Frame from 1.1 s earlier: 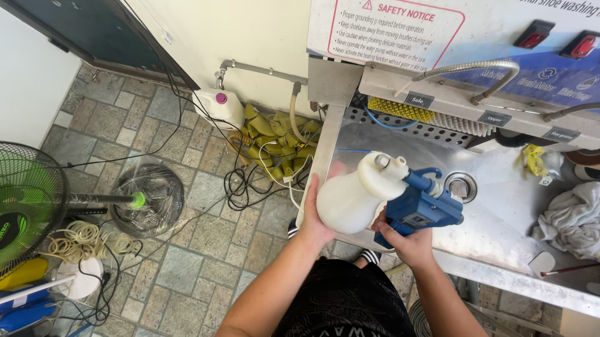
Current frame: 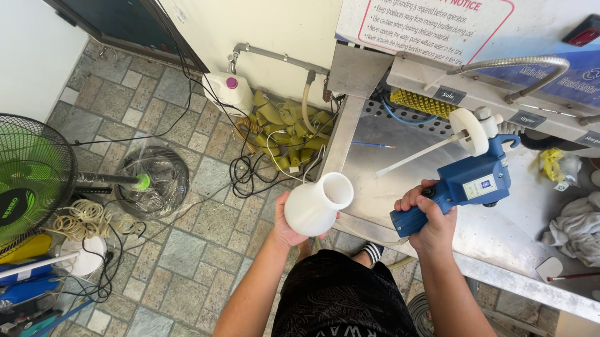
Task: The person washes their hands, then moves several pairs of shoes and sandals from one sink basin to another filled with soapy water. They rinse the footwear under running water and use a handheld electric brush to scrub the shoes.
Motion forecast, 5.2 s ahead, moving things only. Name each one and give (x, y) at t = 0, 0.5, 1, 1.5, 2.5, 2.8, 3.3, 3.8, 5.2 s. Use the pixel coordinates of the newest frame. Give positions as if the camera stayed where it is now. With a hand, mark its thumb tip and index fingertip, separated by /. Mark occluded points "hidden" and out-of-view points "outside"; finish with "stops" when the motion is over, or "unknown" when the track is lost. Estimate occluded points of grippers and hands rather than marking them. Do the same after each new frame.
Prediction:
white plastic bottle: (316, 206) (277, 203) (271, 208) (273, 205) (277, 194) (320, 198) (481, 327) outside outside
blue electric spray gun: (464, 183) (381, 185) (358, 183) (341, 183) (341, 182) (336, 176) (336, 176) hidden hidden
left hand: (281, 189)/(323, 185) (245, 194)/(288, 180) (236, 200)/(276, 184) (238, 196)/(278, 182) (243, 181)/(287, 171) (284, 177)/(329, 177) (459, 297)/(491, 306) outside outside
right hand: (418, 200)/(423, 184) (366, 212)/(367, 200) (349, 211)/(355, 198) (336, 208)/(345, 196) (341, 203)/(353, 192) (390, 212)/(392, 208) outside/(493, 334) outside outside

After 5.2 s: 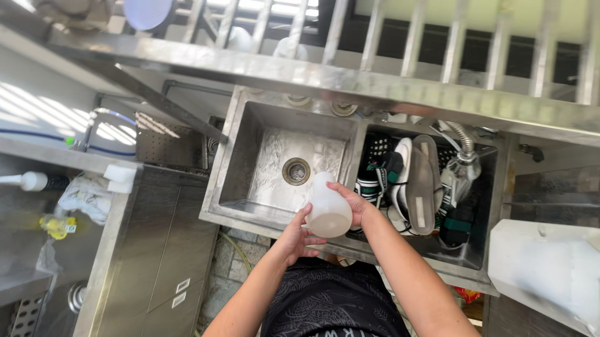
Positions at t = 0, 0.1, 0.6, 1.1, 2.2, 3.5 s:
white plastic bottle: (328, 206) (340, 204) (449, 206) (424, 211) (421, 215) (418, 210)
chrome flexible faucet head: (466, 164) (466, 164) (451, 166) (423, 184) stops
left hand: (308, 206)/(317, 218) (319, 207)/(320, 215) (453, 179)/(452, 147) (437, 185)/(436, 172) (305, 195)/(307, 188) (301, 200)/(304, 192)
right hand: (330, 183)/(316, 195) (343, 187)/(328, 194) (436, 205)/(462, 189) (411, 214)/(434, 193) (407, 207)/(433, 193) (404, 205)/(429, 187)

